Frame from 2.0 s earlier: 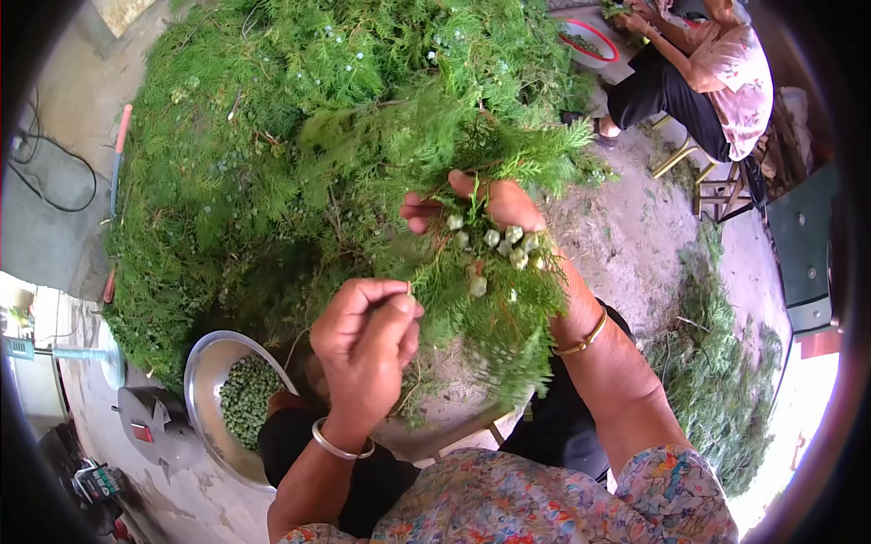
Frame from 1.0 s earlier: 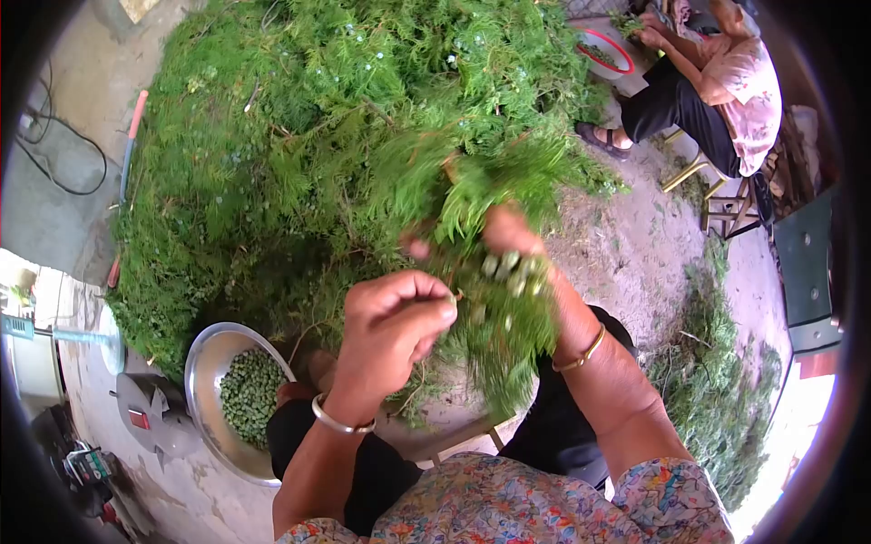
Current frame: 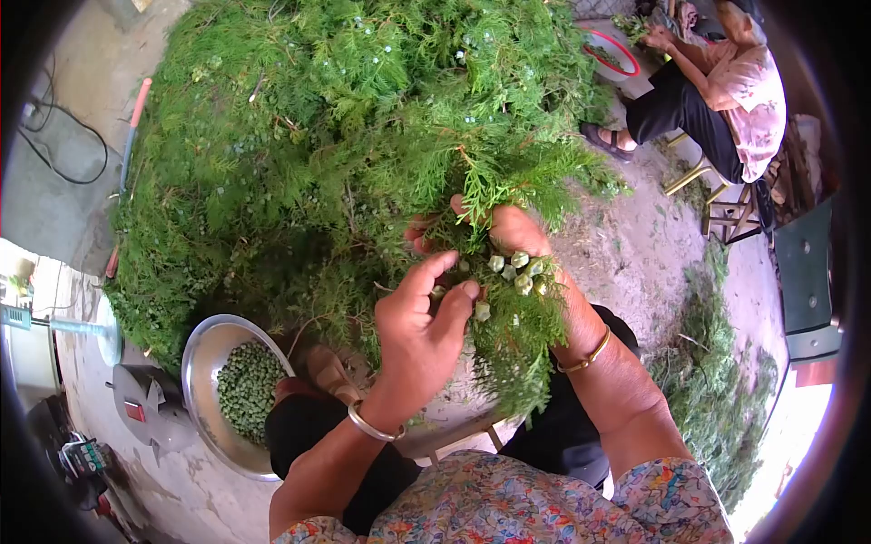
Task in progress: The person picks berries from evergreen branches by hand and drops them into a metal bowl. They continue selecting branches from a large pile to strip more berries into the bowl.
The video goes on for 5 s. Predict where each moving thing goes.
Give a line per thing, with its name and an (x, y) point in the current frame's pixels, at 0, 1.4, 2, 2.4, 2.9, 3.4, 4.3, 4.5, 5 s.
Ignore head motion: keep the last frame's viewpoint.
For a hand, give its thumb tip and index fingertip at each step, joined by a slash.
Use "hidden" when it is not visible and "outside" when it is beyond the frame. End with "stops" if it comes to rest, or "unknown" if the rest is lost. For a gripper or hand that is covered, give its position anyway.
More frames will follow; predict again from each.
evergreen branch with berries: (504, 245) (503, 236) (517, 235) (507, 238) (525, 218) (528, 232) (511, 238) (497, 244) (482, 254)
handful of green berries: hidden hidden hidden hidden (465, 337) (198, 397) hidden hidden hidden
left hand: (468, 289)/(459, 259) (466, 286)/(468, 288) (470, 287)/(472, 278) (484, 281)/(473, 283) (458, 317)/(488, 304) (210, 393)/(202, 378) (444, 293)/(427, 266) (417, 292)/(403, 272) (403, 275)/(405, 272)
right hand: (473, 227)/(443, 217) (467, 197)/(442, 193) (494, 195)/(458, 196) (489, 191)/(454, 200) (496, 171)/(468, 180) (524, 187)/(478, 181) (468, 181)/(431, 194) (471, 192)/(427, 192) (456, 208)/(415, 217)

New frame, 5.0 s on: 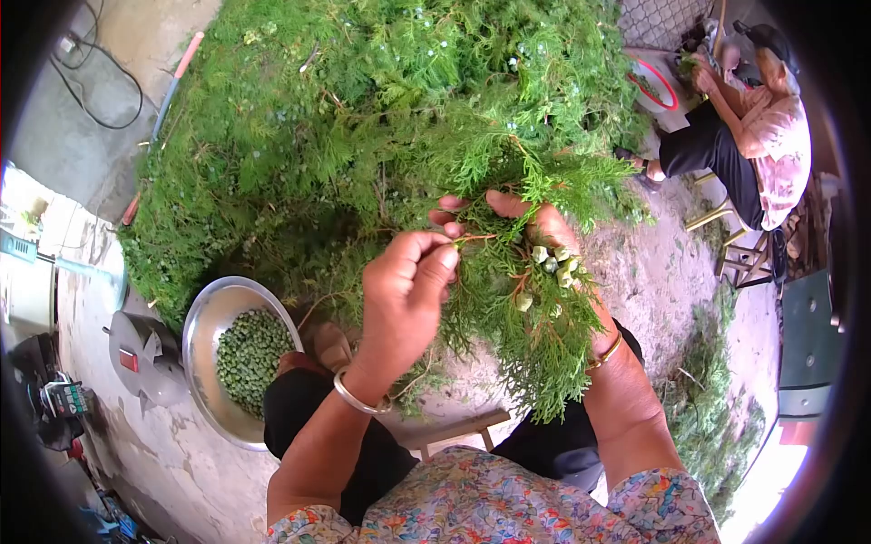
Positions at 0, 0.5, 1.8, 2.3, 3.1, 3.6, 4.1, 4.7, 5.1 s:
evergreen branch with berries: (531, 245) (530, 249) (511, 243) (511, 245) (534, 238) (522, 238) (518, 224) (552, 251) (566, 268)
handful of green berries: hidden hidden hidden hidden (436, 264) hidden hidden (462, 433) hidden
left hand: (452, 254)/(453, 252) (476, 308)/(479, 294) (479, 263)/(477, 244) (479, 261)/(477, 245) (440, 264)/(447, 254) (507, 297)/(507, 279) (489, 300)/(486, 301) (454, 414)/(466, 415) (570, 443)/(567, 426)
right hand: (514, 198)/(473, 200) (494, 208)/(467, 204) (497, 268)/(510, 261) (484, 275)/(495, 257) (548, 198)/(489, 197) (515, 205)/(485, 201) (535, 211)/(538, 198) (523, 258)/(528, 230) (537, 307)/(546, 287)

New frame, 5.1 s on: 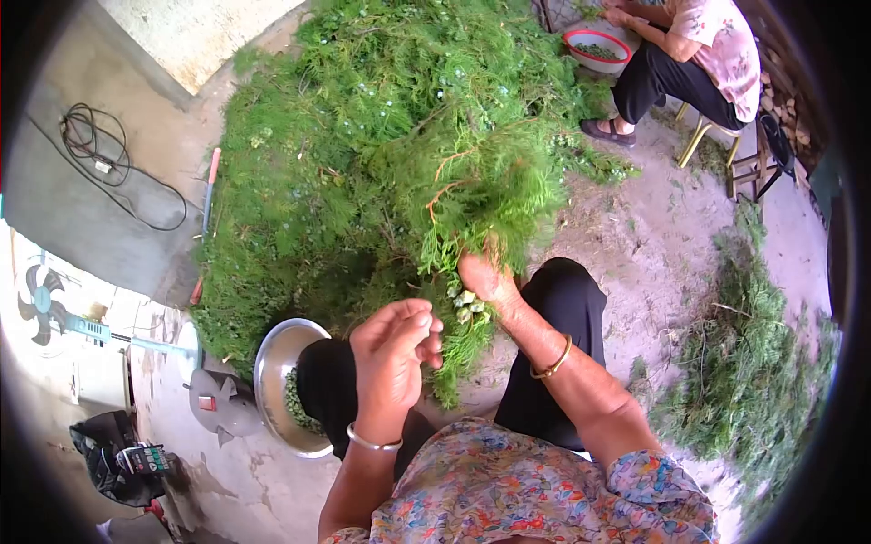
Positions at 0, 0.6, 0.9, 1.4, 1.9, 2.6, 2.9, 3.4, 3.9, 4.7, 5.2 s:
evergreen branch with berries: (470, 224) (452, 261) (457, 260) (486, 255) (502, 244) (493, 250) (489, 252) (483, 253) (480, 256) (482, 254) (474, 271)
handful of green berries: hidden hidden hidden hidden (453, 327) (442, 319) hidden hidden hidden (444, 354) hidden
left hand: (423, 316)/(428, 309) (448, 331)/(425, 317) (442, 317)/(444, 318) (436, 314)/(440, 307) (445, 315)/(452, 300) (462, 312)/(455, 293) (459, 312)/(456, 304) (456, 311)/(450, 295) (455, 305)/(456, 311) (442, 327)/(449, 329) (272, 356)/(261, 341)
right hand: (458, 259)/(459, 243) (455, 296)/(454, 288) (449, 299)/(456, 295) (464, 291)/(469, 291) (485, 247)/(479, 252) (473, 259)/(469, 263) (471, 277)/(470, 274) (469, 280)/(472, 277) (465, 272)/(464, 271) (474, 242)/(465, 247) (456, 249)/(452, 253)

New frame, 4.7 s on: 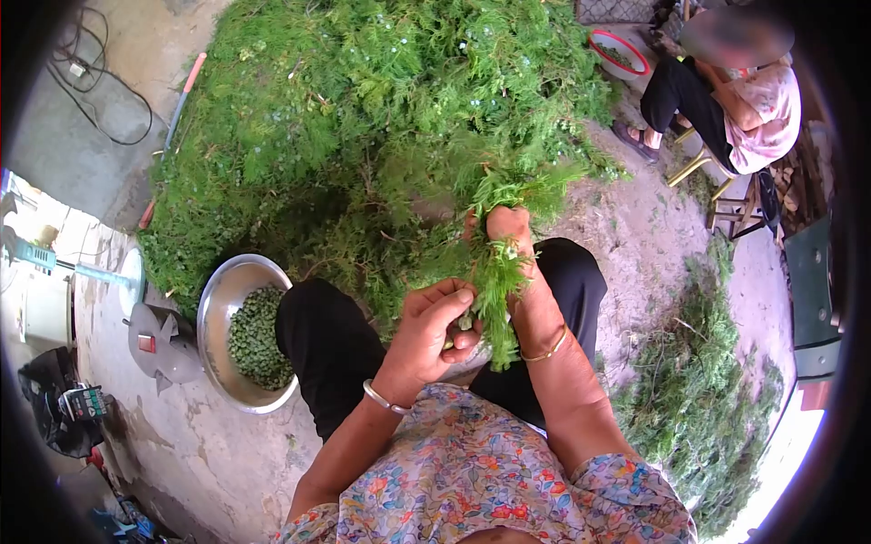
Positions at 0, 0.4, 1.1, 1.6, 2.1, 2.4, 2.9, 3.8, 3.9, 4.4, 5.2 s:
evergreen branch with berries: (497, 218) (488, 234) (478, 226) (462, 225) (456, 224) (446, 231) (454, 225) (448, 234) (448, 234) (470, 235) (468, 238)
few green berries: hidden hidden hidden hidden hidden hidden (396, 344) (429, 288) (432, 283) (318, 290) hidden
left hand: (464, 292)/(471, 296) (231, 301)/(219, 281) (385, 360)/(386, 348) (449, 286)/(436, 270) (416, 299)/(431, 306) (427, 319)/(433, 323) (398, 345)/(415, 316) (438, 275)/(444, 288) (427, 267)/(437, 285) (299, 288)/(313, 278) (421, 300)/(431, 288)
right hand: (490, 203)/(481, 207) (472, 206)/(467, 210) (477, 213)/(458, 210) (450, 216)/(443, 221) (440, 230)/(439, 229) (428, 242)/(431, 246) (429, 230)/(433, 232) (432, 245)/(427, 241) (427, 248)/(423, 245) (457, 209)/(447, 207) (459, 221)/(400, 225)

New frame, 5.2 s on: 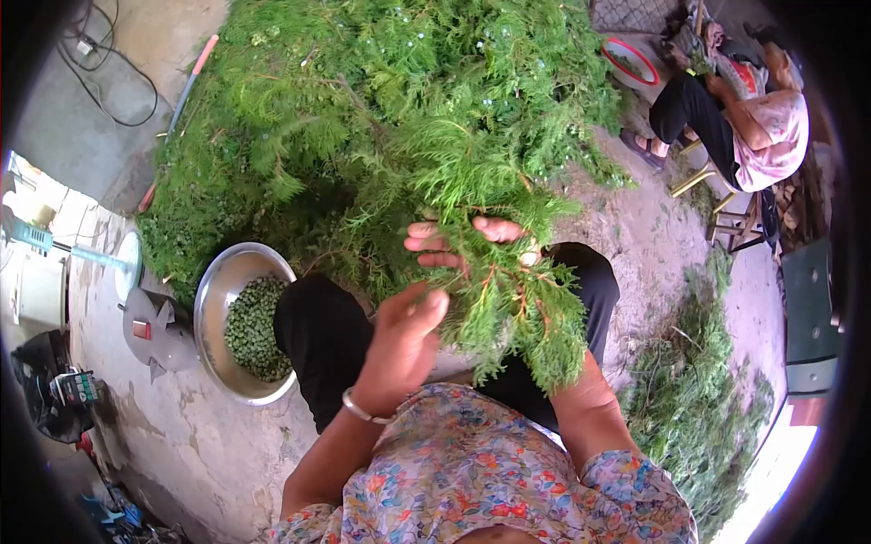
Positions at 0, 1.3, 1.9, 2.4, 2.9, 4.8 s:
evergreen branch with berries: (493, 238) (428, 150) (444, 150) (567, 171) (782, 383) hidden
left hand: (443, 298)/(452, 285) (367, 334)/(363, 332) unknown
right hand: (485, 220)/(423, 221) (488, 274)/(490, 248) (491, 266)/(493, 239) (571, 280)/(568, 267) (737, 393)/(742, 393) (699, 277)/(688, 270)

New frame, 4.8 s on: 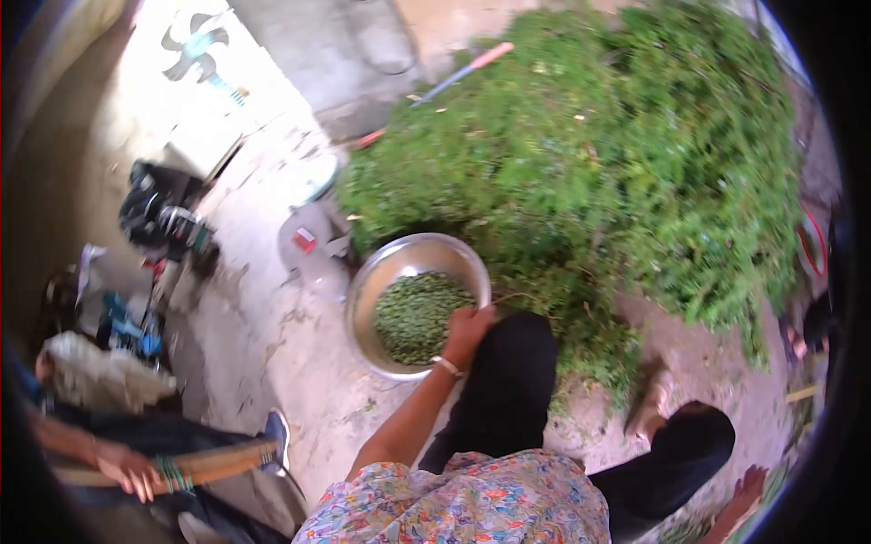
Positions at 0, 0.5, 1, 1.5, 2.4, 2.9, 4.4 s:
left hand: (492, 311)/(488, 324) (551, 318)/(538, 310) (554, 319)/(546, 315) stops
right hand: (765, 477)/(761, 468) (692, 304)/(690, 301) (683, 312)/(684, 308) unknown

